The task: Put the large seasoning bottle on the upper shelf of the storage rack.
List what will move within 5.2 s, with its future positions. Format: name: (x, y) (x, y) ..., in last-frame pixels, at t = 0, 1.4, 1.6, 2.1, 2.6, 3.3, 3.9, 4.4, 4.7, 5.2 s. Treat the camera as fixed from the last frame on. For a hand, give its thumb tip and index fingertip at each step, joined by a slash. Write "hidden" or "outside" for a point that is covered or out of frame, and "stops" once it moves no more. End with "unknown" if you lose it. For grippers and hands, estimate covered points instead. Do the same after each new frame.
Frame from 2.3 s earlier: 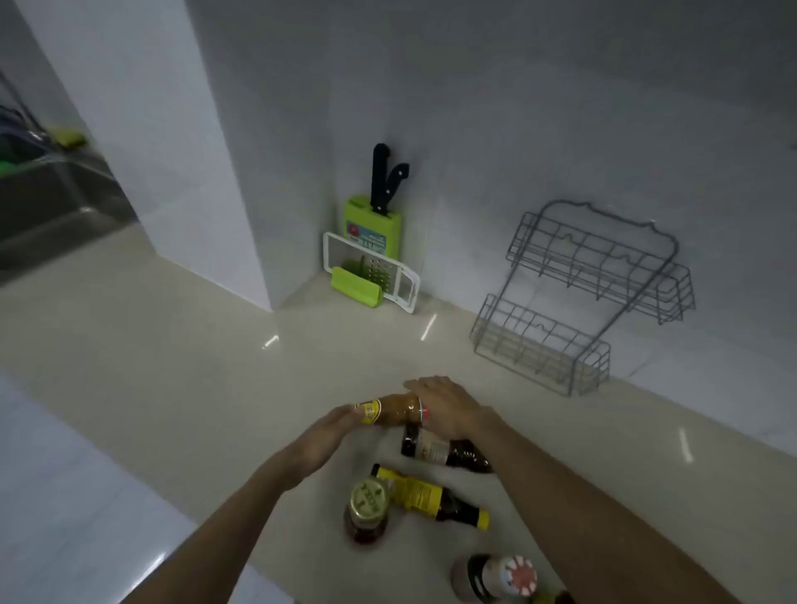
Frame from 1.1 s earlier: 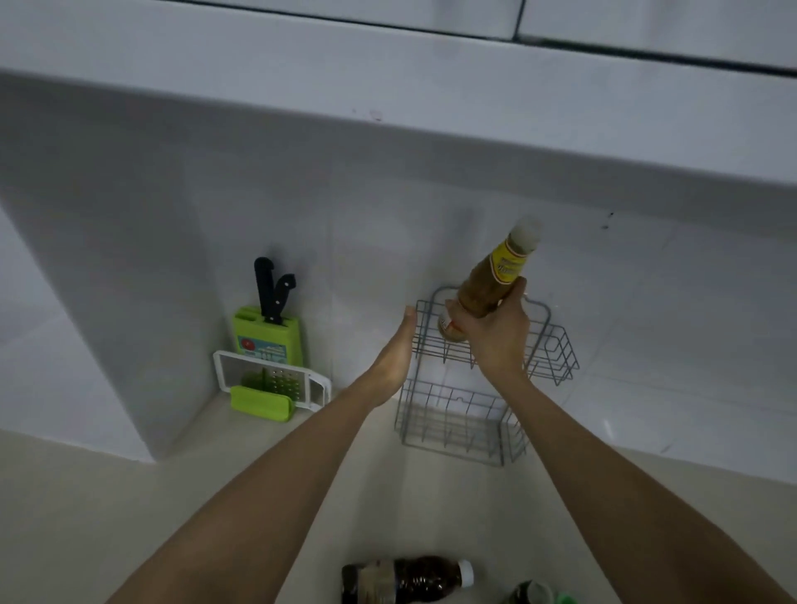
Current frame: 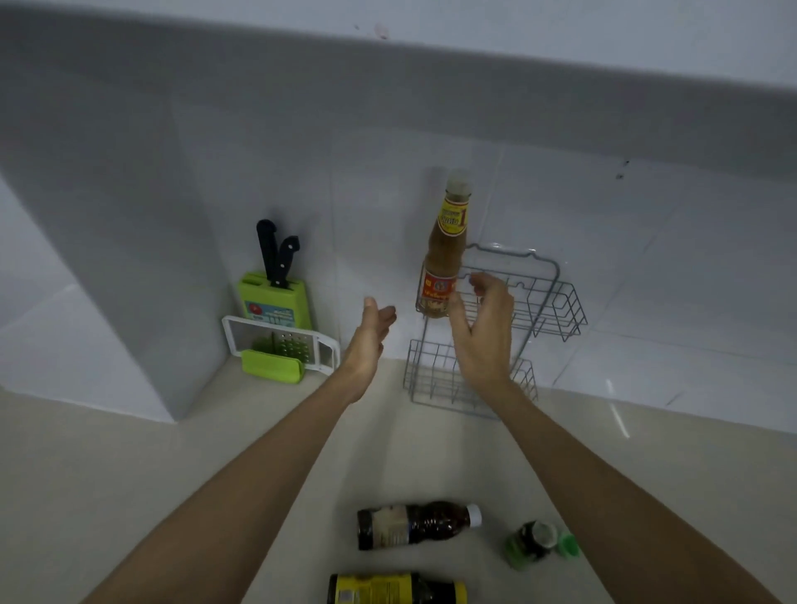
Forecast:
dark sauce bottle with white cap: (416, 523) (411, 481) (444, 407) (493, 256) (480, 269) stops
dark seasoning bottle with yellow label and cap: (395, 590) (395, 590) (395, 590) (395, 590) (395, 590) (395, 590) (394, 593) (455, 455) (555, 285) (519, 278)
left hand: (370, 299)/(393, 307) (352, 433)/(363, 440) (372, 394)/(383, 394) (426, 258)/(425, 255) (426, 259)/(433, 255) (404, 407)/(409, 393) (342, 548)/(344, 533) (364, 458)/(370, 446) (443, 331)/(414, 294) (469, 302)/(442, 256)
right hand: (454, 294)/(472, 277) (407, 463)/(421, 461) (442, 403)/(453, 376) (490, 257)/(509, 231) (474, 266)/(485, 245) (442, 410)/(435, 405) outside/(443, 584) (462, 420)/(473, 416) (586, 220)/(602, 234) (515, 230)/(541, 241)

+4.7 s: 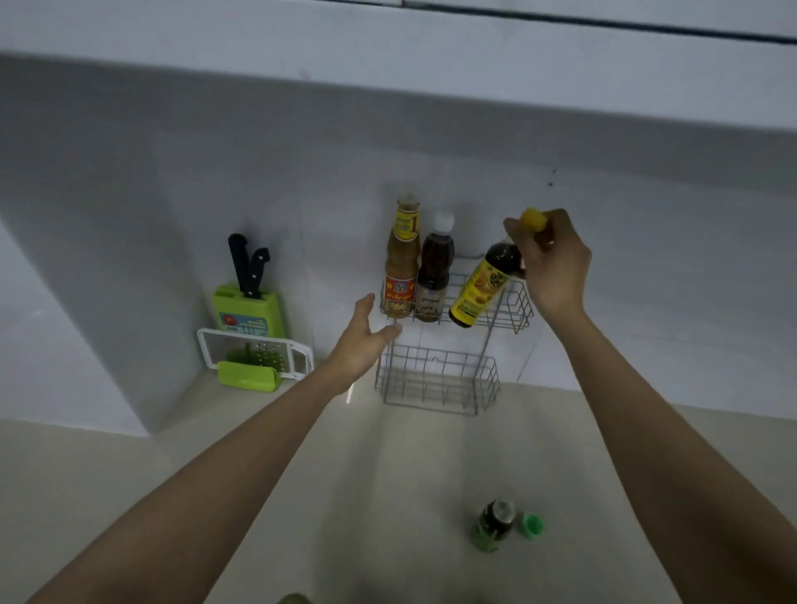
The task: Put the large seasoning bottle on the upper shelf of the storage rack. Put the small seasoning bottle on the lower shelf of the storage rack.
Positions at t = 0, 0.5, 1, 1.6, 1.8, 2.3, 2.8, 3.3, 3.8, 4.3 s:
dark seasoning bottle with yellow label and cap: (491, 275) (467, 273) stops
left hand: (401, 323)/(375, 293) (424, 298)/(399, 258) (421, 304)/(398, 259) (421, 305)/(395, 259) (422, 306)/(394, 259) (422, 307)/(396, 259) (418, 302)/(384, 261) (323, 431)/(339, 412) outside outside
right hand: (511, 219)/(528, 231) (460, 232)/(485, 241) (458, 284)/(465, 254) (449, 280)/(459, 264) (452, 281)/(465, 260) (452, 285)/(461, 273) (455, 298)/(482, 274) (409, 430)/(405, 408) outside outside

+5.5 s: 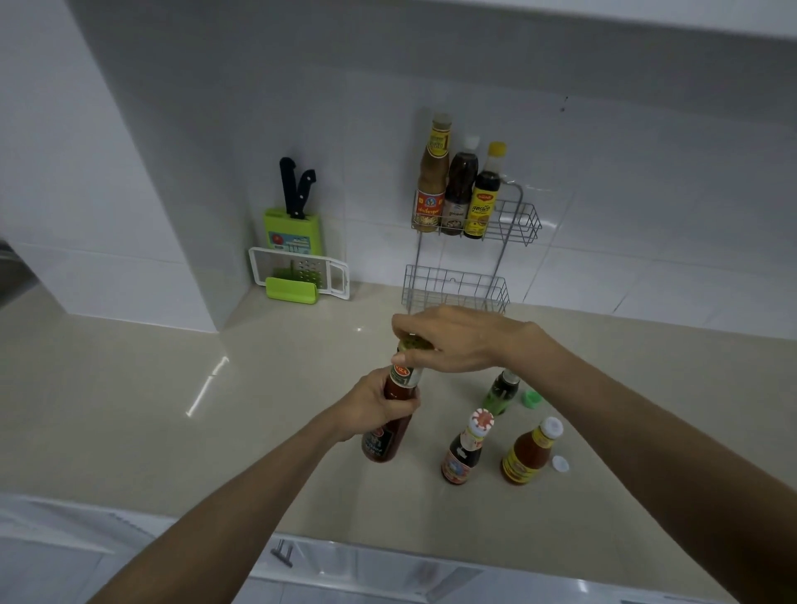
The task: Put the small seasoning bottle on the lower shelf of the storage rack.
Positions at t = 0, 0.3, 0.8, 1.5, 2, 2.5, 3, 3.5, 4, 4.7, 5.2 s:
red sauce bottle with gold cap: (395, 405) (411, 387) (422, 375) (415, 314) (441, 268) (428, 261) (418, 268) stops
small dark sauce bottle with red and white cap: (466, 450) (466, 450) (466, 450) (466, 450) (466, 450) (466, 450) (466, 450) (466, 450) (466, 450) (474, 439) (458, 417)
left hand: (417, 405)/(416, 397) (433, 383)/(429, 375) (437, 379)/(443, 370) (431, 354)/(420, 321) (403, 303)/(402, 272) (403, 298)/(397, 275) (408, 303)/(411, 278) (407, 305)/(410, 273) (416, 313)/(416, 282) (494, 460)/(493, 443) (488, 416)/(486, 411)
right hand: (394, 356)/(408, 339) (409, 312)/(424, 319) (424, 320)/(432, 313) (412, 255)/(432, 261) (434, 267)/(453, 262) (417, 264)/(429, 256) (410, 254)/(426, 256) (409, 254)/(425, 255) (459, 283)/(461, 275) (467, 421)/(480, 406) (481, 373)/(456, 350)

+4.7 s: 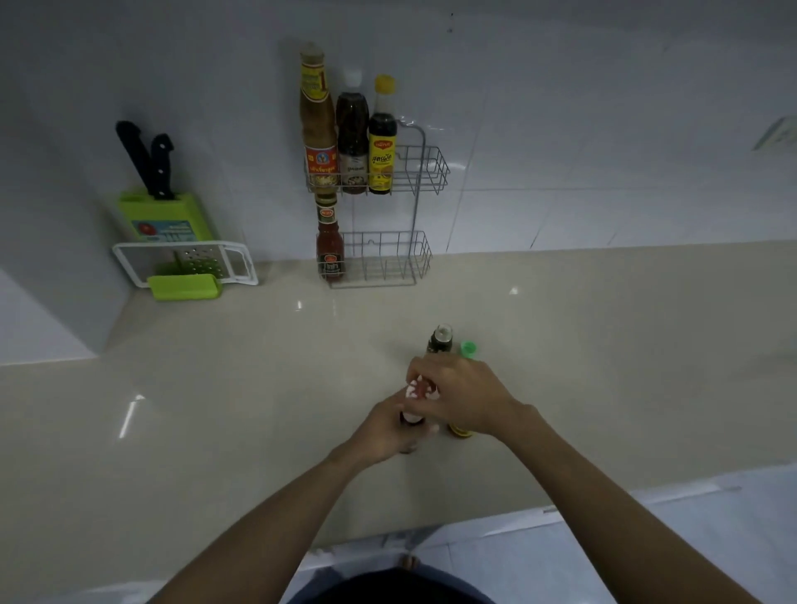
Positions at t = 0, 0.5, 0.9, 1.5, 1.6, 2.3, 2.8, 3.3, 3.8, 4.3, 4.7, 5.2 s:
small dark sauce bottle with red and white cap: (415, 411) (392, 397) (402, 383) (385, 358) (384, 357) (387, 361) (380, 348) (370, 340) (375, 351) (375, 336) (376, 349) (374, 302)
left hand: (437, 429)/(433, 412) (422, 390)/(420, 385) (429, 376)/(428, 369) (411, 352)/(409, 345) (408, 350)/(408, 343) (411, 356)/(409, 349) (404, 343)/(401, 337) (394, 332)/(389, 325) (400, 344)/(395, 339) (397, 337)/(390, 320) (398, 348)/(394, 343) (392, 334)/(379, 306)
right hand: (401, 400)/(414, 380) (404, 351)/(373, 331) (395, 318)/(412, 306) (377, 293)/(396, 283) (382, 296)/(389, 290) (376, 287)/(408, 297) (369, 295)/(387, 275) (371, 275)/(381, 270) (360, 299)/(384, 285) (372, 289)/(395, 302) (374, 306)/(406, 297) (364, 245)/(390, 253)

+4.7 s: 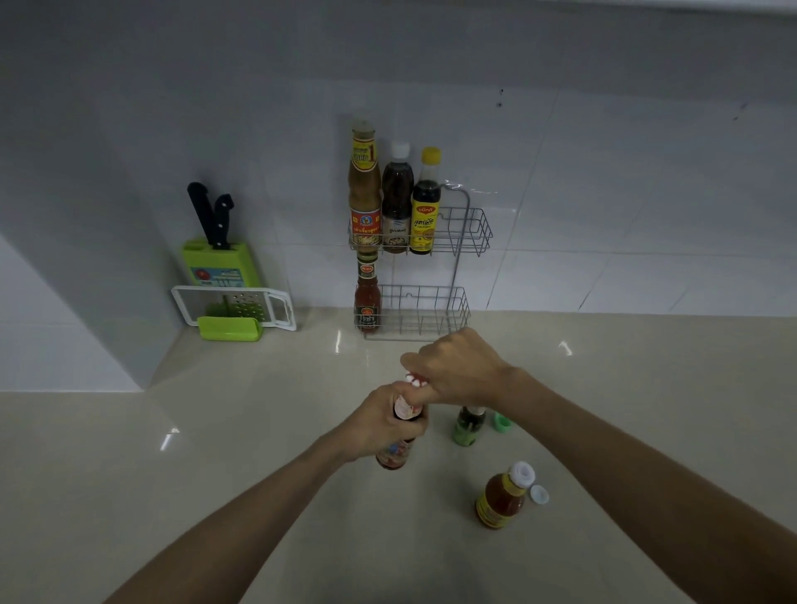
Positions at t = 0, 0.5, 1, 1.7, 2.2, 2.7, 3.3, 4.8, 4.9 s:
small dark sauce bottle with red and white cap: (401, 425) (403, 374) (414, 304) (392, 287) (391, 297) stops
left hand: (424, 425)/(420, 419) (420, 407)/(409, 374) (388, 364)/(367, 309) (373, 322)/(358, 278) (373, 324)/(364, 284) (370, 323)/(360, 285) (373, 322)/(371, 289) (534, 532)/(530, 491) (534, 529)/(527, 490)
right hand: (402, 381)/(436, 372) (396, 318)/(422, 326) (409, 299)/(424, 293) (382, 281)/(394, 274) (384, 279)/(396, 279) (392, 292)/(400, 283) (416, 303)/(420, 283) (557, 508)/(526, 474) (560, 514)/(524, 479)

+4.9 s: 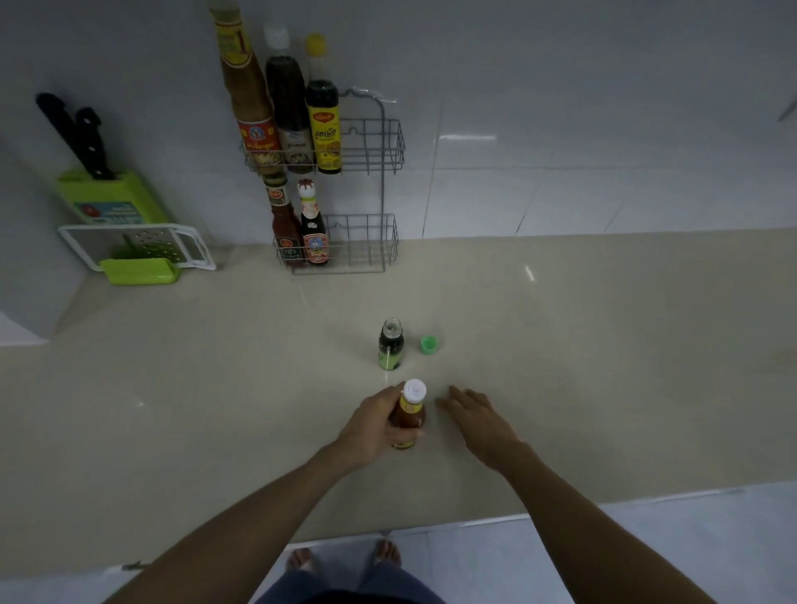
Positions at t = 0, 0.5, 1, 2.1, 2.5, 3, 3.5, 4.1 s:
orange chili sauce bottle with yellow label: (407, 417) (399, 402) (372, 388) (324, 388) (313, 393) (308, 351) (325, 257) (335, 214)
small white bottle cap: hidden (427, 339) (383, 325) (330, 331) (318, 338) (304, 293) (335, 212) (345, 202)
left hand: (431, 435)/(427, 401) (417, 411)/(411, 389) (393, 395)/(399, 376) (346, 394)/(352, 373) (335, 402)/(346, 380) (342, 375)/(330, 326) (342, 306)/(333, 257) (318, 258)/(298, 215)
right hand: (474, 423)/(444, 395) (429, 342)/(430, 337) (386, 327)/(388, 319) (318, 316)/(362, 312) (298, 338)/(332, 321) (282, 299)/(311, 292) (305, 237)/(320, 222) (328, 215)/(339, 206)

